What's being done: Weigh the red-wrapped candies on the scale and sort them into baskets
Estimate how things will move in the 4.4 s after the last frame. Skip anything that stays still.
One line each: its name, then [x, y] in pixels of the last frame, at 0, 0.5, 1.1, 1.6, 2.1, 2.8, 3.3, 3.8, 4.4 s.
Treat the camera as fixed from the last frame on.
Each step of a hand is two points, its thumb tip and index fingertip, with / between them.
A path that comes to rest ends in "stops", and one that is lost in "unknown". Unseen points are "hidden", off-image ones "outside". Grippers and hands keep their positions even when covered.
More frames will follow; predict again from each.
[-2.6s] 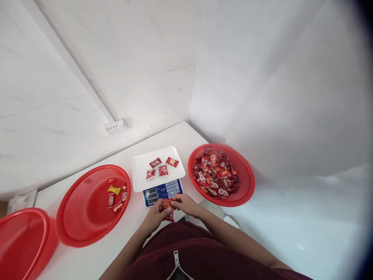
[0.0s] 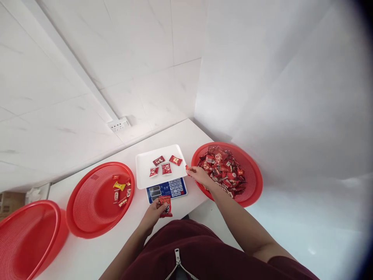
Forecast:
large red candy packet: [166, 205] [158, 210] [176, 200] hidden hidden hidden hidden hidden hidden
small red and white candy: [154, 172] [154, 172] [154, 172] [154, 172] [154, 172] [149, 173] [105, 199] stops
small orange-red candy: [188, 168] [172, 165] stops
red plastic mesh basket: [24, 241] [24, 241] [24, 241] [76, 220] [92, 213] [96, 211] stops
left hand: [169, 201]/[168, 200] [98, 242]/[100, 246] [171, 205]/[167, 197] unknown
right hand: [187, 170]/[187, 173] [170, 160]/[173, 155] [177, 195]/[176, 197] [200, 192]/[200, 178] [201, 193]/[200, 181] [201, 192]/[200, 181] [202, 192]/[200, 181] [202, 193]/[200, 181] [204, 190]/[200, 181]

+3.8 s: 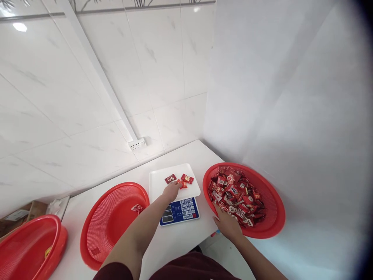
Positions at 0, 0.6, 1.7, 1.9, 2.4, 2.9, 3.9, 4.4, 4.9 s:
red candy with yellow label: [187, 179] [187, 179] [187, 179] [187, 179] [187, 179] [189, 179] [150, 194] [131, 202] [131, 202]
dark red candy with white print: [170, 179] [170, 179] [170, 179] [170, 179] [172, 177] hidden hidden [121, 195] [121, 195]
small orange-red candy: [184, 185] [184, 185] [145, 194] hidden hidden hidden hidden hidden [125, 216]
thin orange-red candy: hidden [179, 185] [141, 195] [134, 204] [112, 236] stops
right hand: [217, 216]/[213, 203] [218, 213]/[214, 203] [216, 212]/[213, 201] [216, 212]/[214, 202] [216, 212]/[213, 201] [216, 212]/[213, 202] [215, 212]/[213, 203] [220, 203]/[219, 197] [219, 206]/[217, 199]

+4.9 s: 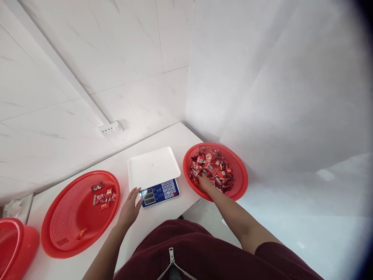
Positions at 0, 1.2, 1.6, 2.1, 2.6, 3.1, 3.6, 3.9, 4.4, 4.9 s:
small red candy: hidden [153, 189] [160, 196] [164, 167] stops
gold and red candy: hidden [149, 194] [156, 199] [158, 199] [147, 179] stops
bright red candy: hidden hidden hidden hidden hidden hidden hidden hidden [206, 170] [149, 158]
left hand: [141, 198]/[141, 189] [153, 190]/[152, 192] [159, 196]/[158, 194] [158, 196]/[157, 198] [146, 184]/[139, 181] [150, 193]/[148, 191] [155, 194]/[153, 192] [157, 195]/[154, 194] [156, 199]/[155, 199] [157, 200]/[157, 200]
right hand: [197, 184]/[195, 177] [159, 170]/[160, 166] [155, 194]/[155, 195] [161, 187]/[161, 184] [196, 171]/[196, 162] [202, 185]/[201, 179] [203, 184]/[203, 170] [204, 184]/[199, 172] [202, 171]/[204, 165] [184, 168]/[187, 157]

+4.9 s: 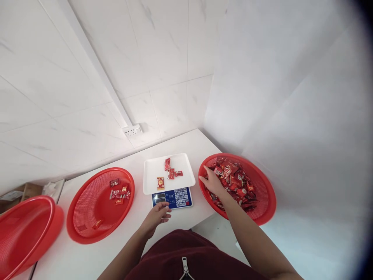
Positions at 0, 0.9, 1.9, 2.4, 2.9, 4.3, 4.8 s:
long dark red candy: hidden [224, 195] [176, 199] [176, 181] stops
red candy packet with white logo: hidden hidden [177, 219] [156, 225] [145, 236] [166, 220] [163, 218]
left hand: [170, 206]/[169, 205] [171, 207]/[170, 206] [179, 206]/[178, 200] [157, 213]/[155, 209] [146, 225]/[144, 220] [168, 215]/[166, 206] [165, 214]/[163, 205]
right hand: [200, 176]/[203, 166] [222, 197]/[219, 194] [171, 200]/[169, 196] [176, 187]/[174, 174] [165, 170]/[165, 162] [222, 205]/[220, 189] [222, 190]/[223, 185]

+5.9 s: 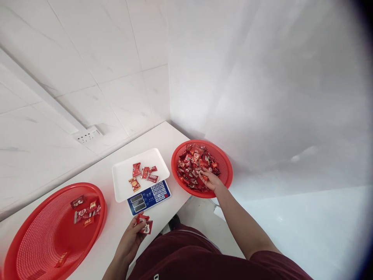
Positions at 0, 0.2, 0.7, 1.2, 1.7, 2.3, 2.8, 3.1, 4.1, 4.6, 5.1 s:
red plastic mesh basket: [56, 235] [56, 235] [56, 235] [56, 235] [56, 235] [56, 235] [56, 235] [50, 244] [38, 265] stops
red candy packet with white logo: [145, 225] [146, 224] [142, 229] [140, 233] [154, 221] hidden hidden hidden hidden hidden hidden
orange-red candy: hidden [207, 171] [171, 184] [143, 182] stops
left hand: [146, 221]/[143, 211] [146, 221]/[143, 212] [143, 225]/[140, 216] [141, 228]/[138, 219] [158, 213]/[156, 207] [143, 213]/[143, 210] [108, 226]/[101, 214] [96, 243]/[96, 232] unknown
right hand: [200, 172]/[202, 168] [199, 174]/[200, 169] [164, 179]/[164, 175] [143, 193]/[143, 187] [151, 228]/[147, 218] [187, 183]/[188, 170] [179, 185]/[178, 175] stops

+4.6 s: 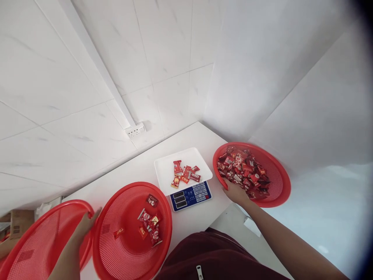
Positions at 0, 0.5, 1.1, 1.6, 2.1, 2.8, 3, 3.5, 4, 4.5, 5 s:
red plastic mesh basket: [132, 233] [132, 233] [84, 279] outside stops
small red candy: [195, 169] [195, 169] [195, 169] [195, 169] [195, 169] [195, 169] [195, 169] [195, 169] [194, 171] [170, 191] hidden
gold and red candy: [175, 182] [175, 182] [175, 182] [175, 182] [177, 178] [146, 227] stops
long dark red candy: [195, 177] [195, 177] [195, 177] [195, 177] [196, 176] [190, 180] [176, 191] [143, 203] stops
orange-red candy: [184, 179] [184, 179] [184, 179] [184, 179] [184, 179] [186, 180] [187, 180] [182, 183] [163, 189] [141, 196] [141, 196]
right hand: [224, 186]/[222, 177] [224, 187]/[222, 178] [224, 187]/[221, 178] [223, 186]/[222, 178] [197, 179]/[195, 174] [191, 184]/[188, 177] [188, 186]/[184, 182] [183, 187]/[180, 185] [199, 171]/[192, 169] [183, 185]/[178, 181] [192, 176]/[187, 178]

